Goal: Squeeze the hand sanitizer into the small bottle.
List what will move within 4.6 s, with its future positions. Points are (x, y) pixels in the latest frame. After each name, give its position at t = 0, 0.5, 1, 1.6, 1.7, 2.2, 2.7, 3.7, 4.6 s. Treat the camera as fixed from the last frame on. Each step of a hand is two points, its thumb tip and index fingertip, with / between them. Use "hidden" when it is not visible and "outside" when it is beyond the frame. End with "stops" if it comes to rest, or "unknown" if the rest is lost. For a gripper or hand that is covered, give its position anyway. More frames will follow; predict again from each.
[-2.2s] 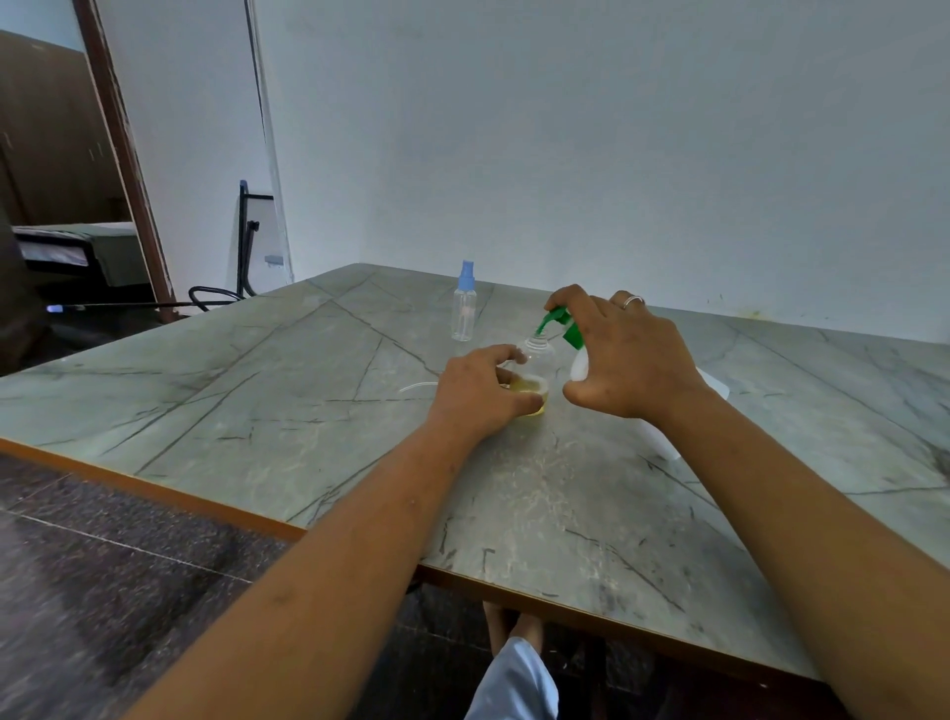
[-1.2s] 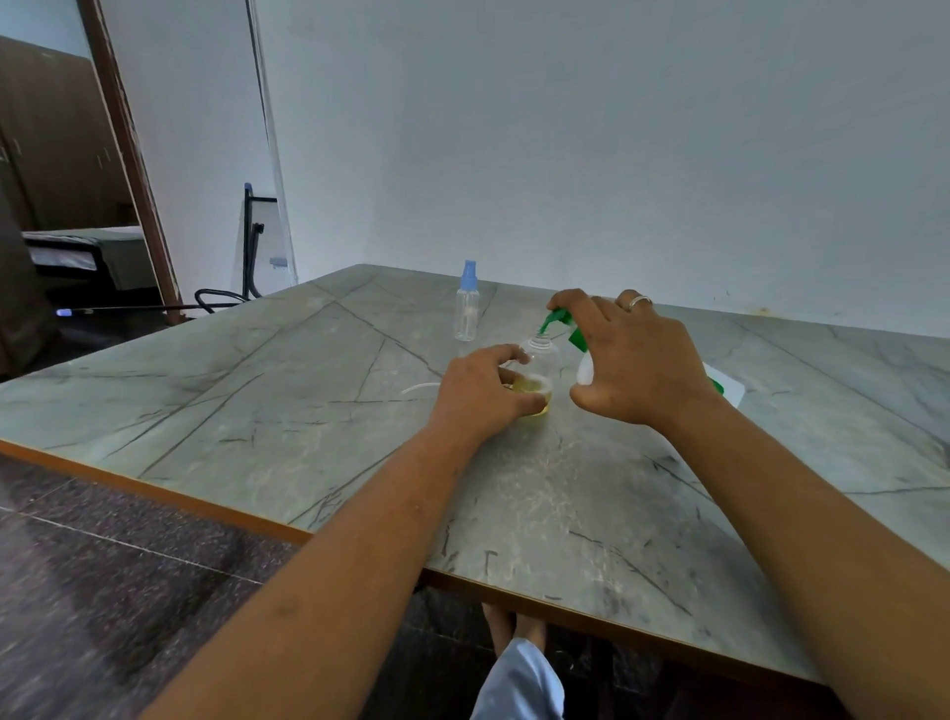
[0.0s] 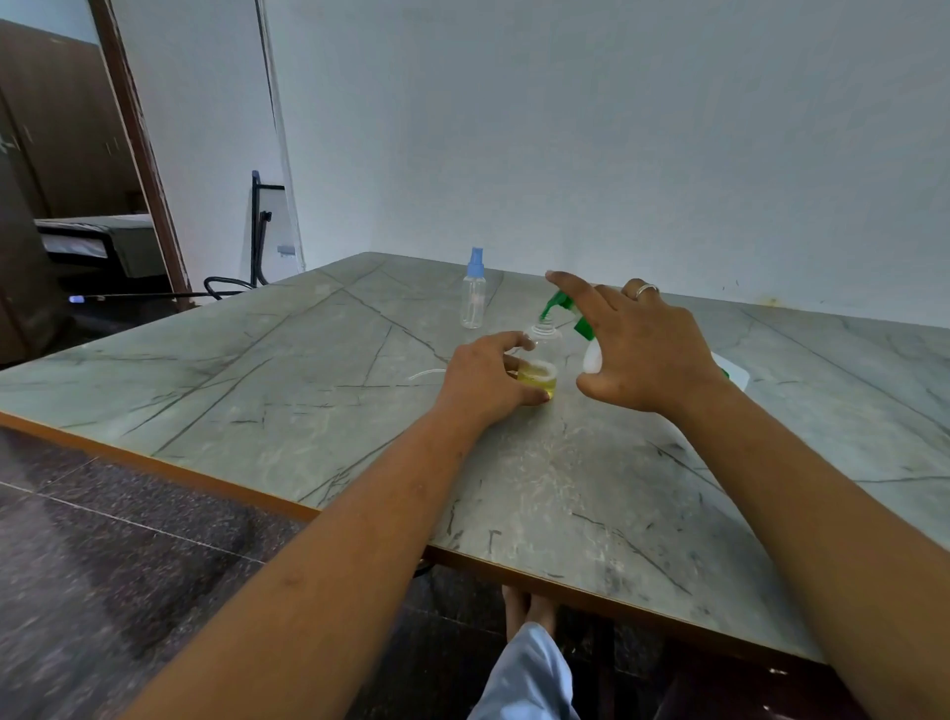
right hand: (573, 372)/(558, 272) (571, 372)/(561, 283) (570, 370)/(561, 287) (568, 370)/(561, 291) (569, 371)/(559, 281) (573, 369)/(565, 293) (572, 370)/(564, 294) (571, 373)/(560, 286) (570, 371)/(556, 274)

